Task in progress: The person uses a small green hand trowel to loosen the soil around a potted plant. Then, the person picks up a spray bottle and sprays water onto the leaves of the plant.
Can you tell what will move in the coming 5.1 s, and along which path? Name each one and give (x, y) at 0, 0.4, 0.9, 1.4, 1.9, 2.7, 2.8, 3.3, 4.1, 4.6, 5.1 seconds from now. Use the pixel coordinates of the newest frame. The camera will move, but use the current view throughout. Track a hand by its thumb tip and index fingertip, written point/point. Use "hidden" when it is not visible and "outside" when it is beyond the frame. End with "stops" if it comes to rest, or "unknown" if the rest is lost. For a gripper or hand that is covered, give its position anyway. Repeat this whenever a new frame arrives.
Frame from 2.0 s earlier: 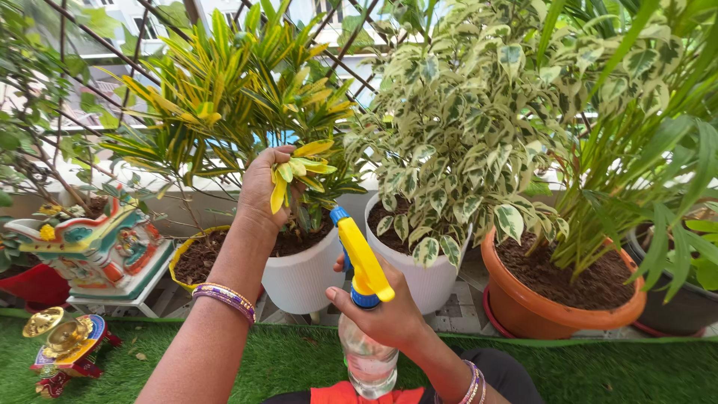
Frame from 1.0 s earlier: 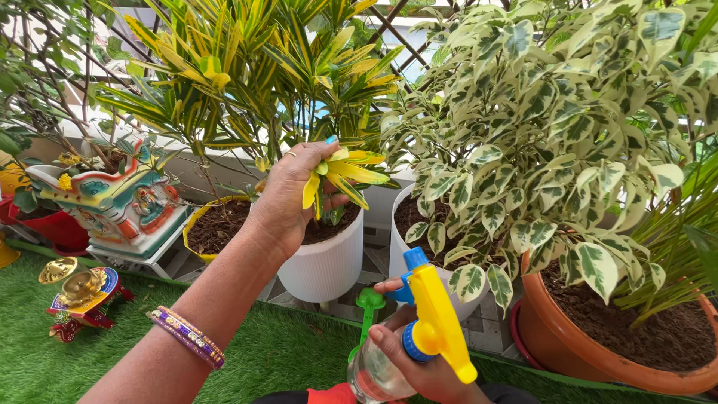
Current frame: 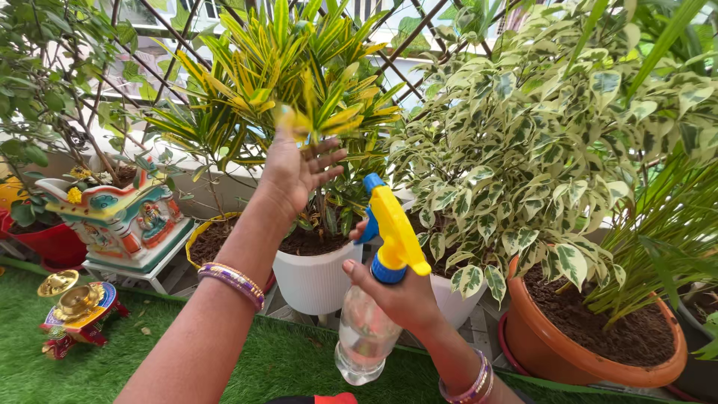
clear spray bottle with yellow and blue head: (380, 283) (386, 277) (387, 289) (373, 312) (380, 326) (380, 331) (379, 334) (383, 323) (386, 281) (399, 268) (406, 268)
left hand: (284, 108)/(321, 124) (226, 117)/(244, 124) (237, 101)/(279, 113) (284, 146)/(313, 150) (287, 153)/(310, 153) (280, 142)/(309, 144) (277, 141)/(308, 141) (250, 130)/(295, 133) (318, 143)/(328, 146) (323, 99)/(329, 108) (321, 119)/(338, 134)
right hand: (349, 267)/(364, 227) (352, 259)/(369, 211) (349, 270)/(366, 217) (335, 293)/(341, 250) (340, 308)/(351, 256) (340, 313)/(352, 259) (339, 315)/(350, 266) (346, 305)/(359, 254) (354, 262)/(368, 219) (368, 248)/(383, 205) (377, 249)/(390, 208)

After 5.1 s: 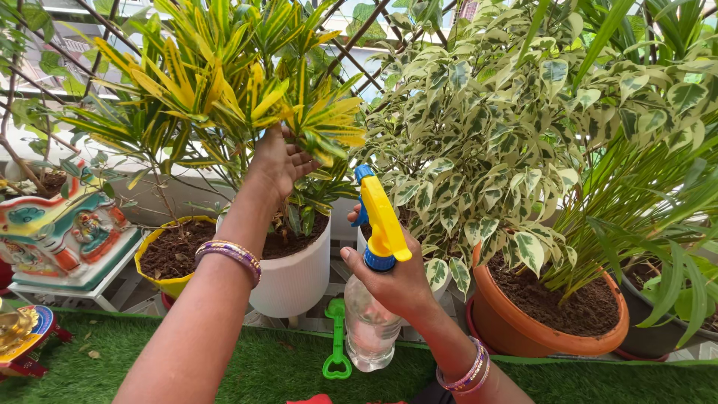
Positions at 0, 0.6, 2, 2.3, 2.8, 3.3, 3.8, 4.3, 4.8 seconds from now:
clear spray bottle with yellow and blue head: (376, 273) (368, 291) (372, 297) (374, 301) (370, 304) (349, 315) (343, 314) (339, 320) (336, 321)
left hand: (276, 116)/(296, 131) (265, 135)/(287, 138) (258, 128)/(283, 127) (254, 124)/(272, 126) (287, 143)/(290, 130) (342, 309)/(327, 264) (350, 337)/(330, 277) (346, 341)/(321, 288) (345, 343)/(319, 292)
right hand: (344, 255)/(355, 211) (332, 270)/(345, 222) (333, 280)/(347, 237) (338, 282)/(354, 237) (338, 287)/(351, 246) (321, 301)/(333, 264) (318, 307)/(331, 268) (311, 319)/(324, 277) (308, 316)/(320, 280)

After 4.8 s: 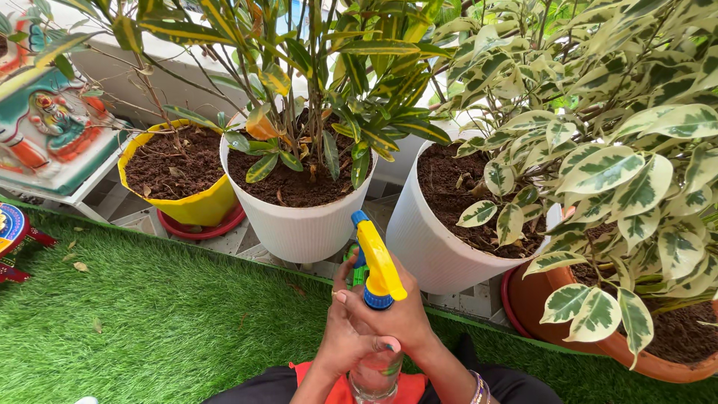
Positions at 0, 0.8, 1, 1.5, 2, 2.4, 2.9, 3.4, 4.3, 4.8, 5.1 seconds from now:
left hand: (393, 346)/(351, 256) (393, 354)/(362, 260) (391, 353)/(360, 264) (395, 351)/(373, 277) (400, 349)/(378, 277) (396, 347)/(365, 271) (395, 348)/(350, 266) (390, 350)/(349, 264) (391, 347)/(358, 260) stops
right hand: (341, 297)/(361, 247) (339, 305)/(360, 251) (337, 306)/(355, 255) (335, 311)/(345, 262) (335, 311)/(346, 263) (336, 311)/(346, 262) (336, 311)/(348, 259) (336, 307)/(353, 256) (343, 301)/(363, 256) (347, 298)/(371, 251) (347, 298)/(371, 252)

